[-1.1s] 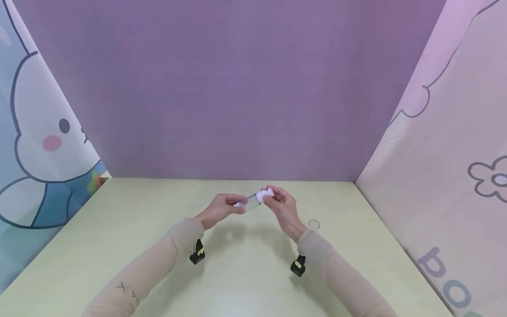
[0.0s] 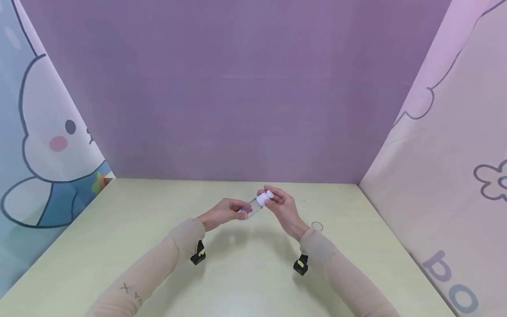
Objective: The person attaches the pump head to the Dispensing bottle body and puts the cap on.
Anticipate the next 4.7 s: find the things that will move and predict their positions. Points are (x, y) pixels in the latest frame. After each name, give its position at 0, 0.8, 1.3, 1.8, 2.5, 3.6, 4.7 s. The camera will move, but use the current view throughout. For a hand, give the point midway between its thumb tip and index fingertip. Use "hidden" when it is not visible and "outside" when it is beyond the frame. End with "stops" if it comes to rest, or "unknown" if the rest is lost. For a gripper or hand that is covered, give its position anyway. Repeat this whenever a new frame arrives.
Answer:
clear plastic cap: (316, 229) (316, 229) (316, 229) (316, 229) (316, 229) (315, 231) (316, 219)
right hand: (263, 194) (262, 196) (261, 198) (269, 197) (308, 205) (312, 228) (312, 217)

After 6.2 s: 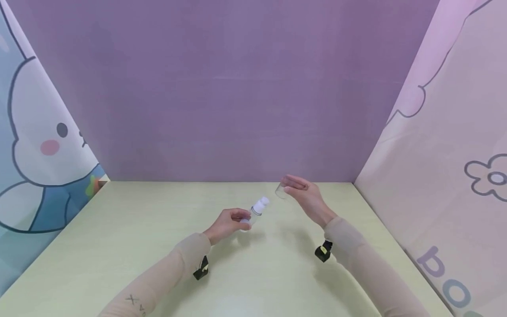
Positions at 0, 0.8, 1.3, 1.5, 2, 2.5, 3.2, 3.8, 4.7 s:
clear dispensing bottle body: (251, 217) (254, 217) (255, 217) (254, 218) (255, 216) (255, 215) (261, 213) (260, 206) (259, 215)
white pump head: (261, 205) (262, 204) (262, 203) (261, 203) (261, 201) (261, 200) (265, 198) (262, 190) (261, 199)
clear plastic cap: (283, 189) (268, 192) (266, 194) (264, 197) (263, 199) (262, 198) (265, 196) (262, 189) (262, 197)
right hand: (283, 182) (267, 185) (265, 188) (264, 190) (262, 192) (259, 194) (262, 193) (259, 186) (258, 196)

